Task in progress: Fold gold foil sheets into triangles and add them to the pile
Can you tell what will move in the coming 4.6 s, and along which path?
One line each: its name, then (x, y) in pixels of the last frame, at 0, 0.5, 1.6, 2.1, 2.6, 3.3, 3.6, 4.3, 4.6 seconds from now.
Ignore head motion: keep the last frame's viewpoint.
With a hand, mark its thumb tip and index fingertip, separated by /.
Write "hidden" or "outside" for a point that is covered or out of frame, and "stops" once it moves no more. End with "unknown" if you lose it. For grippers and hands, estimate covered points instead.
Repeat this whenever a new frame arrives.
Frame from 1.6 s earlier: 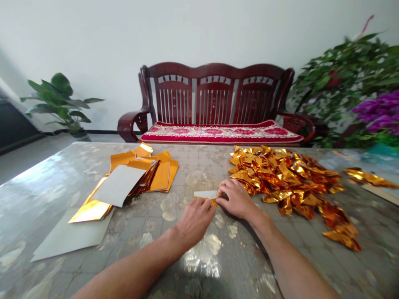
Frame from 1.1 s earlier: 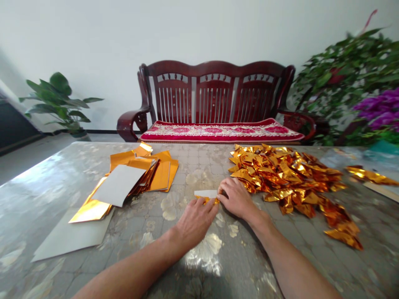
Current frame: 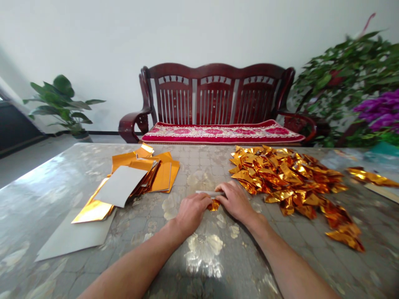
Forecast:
gold foil sheet: (212, 199) (211, 201) (212, 203) (212, 204) (213, 204) (212, 204) (213, 189) (212, 197) (211, 201)
left hand: (210, 205)/(213, 206) (204, 199)/(205, 193) (202, 201)/(201, 204) (203, 208)/(202, 208) (206, 204)/(201, 206) (204, 202)/(200, 202) (207, 195)/(206, 200) (211, 194)/(208, 183) (213, 193)/(210, 197)
right hand: (218, 195)/(217, 193) (216, 196)/(216, 197) (218, 198)/(214, 200) (221, 199)/(215, 201) (223, 201)/(222, 205) (220, 200)/(219, 198) (217, 194)/(218, 201) (217, 198)/(220, 206) (215, 201)/(218, 207)

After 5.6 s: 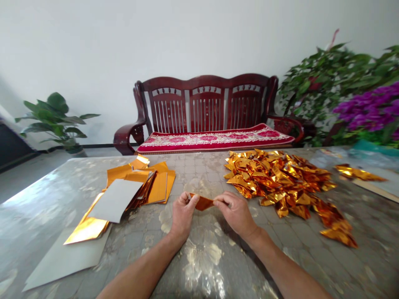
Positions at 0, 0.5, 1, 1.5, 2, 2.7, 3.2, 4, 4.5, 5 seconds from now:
left hand: (198, 194)/(196, 202) (203, 196)/(202, 205) (202, 195)/(202, 203) (204, 199)/(202, 204) (202, 198)/(198, 202) (202, 201)/(198, 203) (203, 202)/(200, 203) (201, 199)/(197, 201) (201, 198)/(197, 201) (200, 196)/(196, 197)
right hand: (215, 200)/(214, 205) (213, 202)/(213, 206) (215, 201)/(215, 207) (215, 202)/(215, 208) (215, 201)/(214, 196) (219, 198)/(216, 194) (220, 199)/(216, 198) (219, 200)/(216, 196) stops

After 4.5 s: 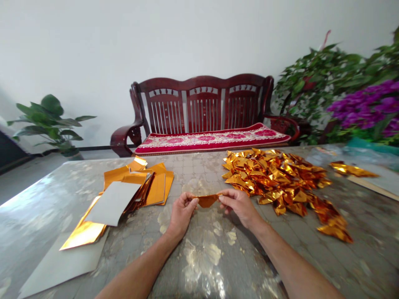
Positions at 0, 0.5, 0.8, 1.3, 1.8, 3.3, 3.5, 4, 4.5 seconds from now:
right hand: (218, 197)/(216, 197) (217, 196)/(216, 194) (217, 197)/(215, 194) (218, 196)/(218, 195) (221, 193)/(219, 191) (217, 202)/(211, 203) (214, 203)/(210, 204) (211, 203)/(208, 203) (209, 202)/(207, 205)

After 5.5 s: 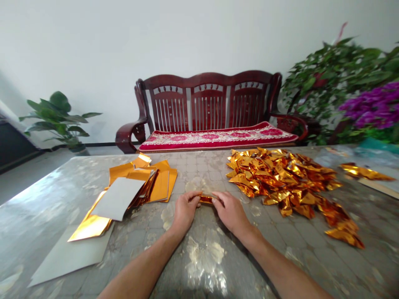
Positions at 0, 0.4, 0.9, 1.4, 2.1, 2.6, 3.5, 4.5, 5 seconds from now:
left hand: (199, 197)/(203, 193) (201, 197)/(204, 194) (205, 195)/(204, 197) (207, 194)/(205, 199) (209, 194)/(204, 200) (209, 193)/(204, 201) (209, 194)/(204, 201) (198, 185)/(204, 192) (209, 193)/(206, 196)
right hand: (215, 199)/(210, 194) (215, 199)/(208, 195) (214, 193)/(210, 198) (215, 193)/(211, 198) (214, 193)/(212, 203) (213, 194)/(212, 204) (213, 194)/(210, 201) (223, 186)/(211, 191) (215, 191)/(210, 195)

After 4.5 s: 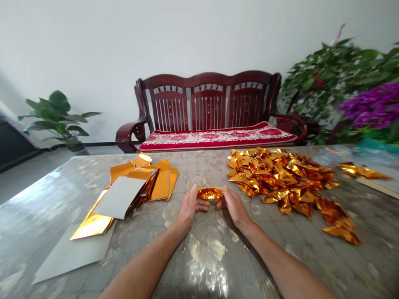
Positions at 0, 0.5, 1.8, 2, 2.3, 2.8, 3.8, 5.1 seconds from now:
left hand: (199, 184)/(205, 191) (209, 192)/(207, 195) (207, 191)/(205, 199) (207, 191)/(206, 199) (207, 191)/(206, 199) (205, 188)/(204, 194) (205, 189)/(208, 197) (207, 198)/(206, 189)
right hand: (224, 185)/(212, 190) (216, 190)/(211, 194) (212, 193)/(208, 198) (212, 193)/(208, 197) (212, 193)/(208, 199) (217, 188)/(209, 188) (217, 192)/(213, 193) (214, 194)/(211, 195)

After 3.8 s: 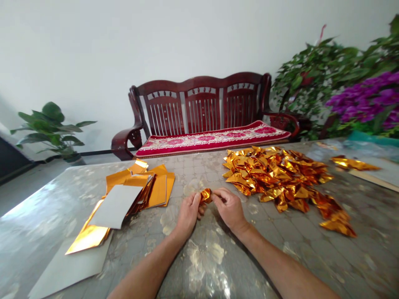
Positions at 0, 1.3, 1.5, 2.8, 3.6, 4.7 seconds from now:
left hand: (201, 192)/(205, 200) (204, 200)/(202, 192) (204, 200)/(203, 192) (201, 197)/(203, 199) (199, 198)/(204, 195) (205, 199)/(207, 201)
right hand: (213, 194)/(209, 195) (210, 196)/(207, 197) (211, 196)/(208, 198) (212, 199)/(207, 199) (217, 189)/(216, 190) (210, 198)/(208, 198)

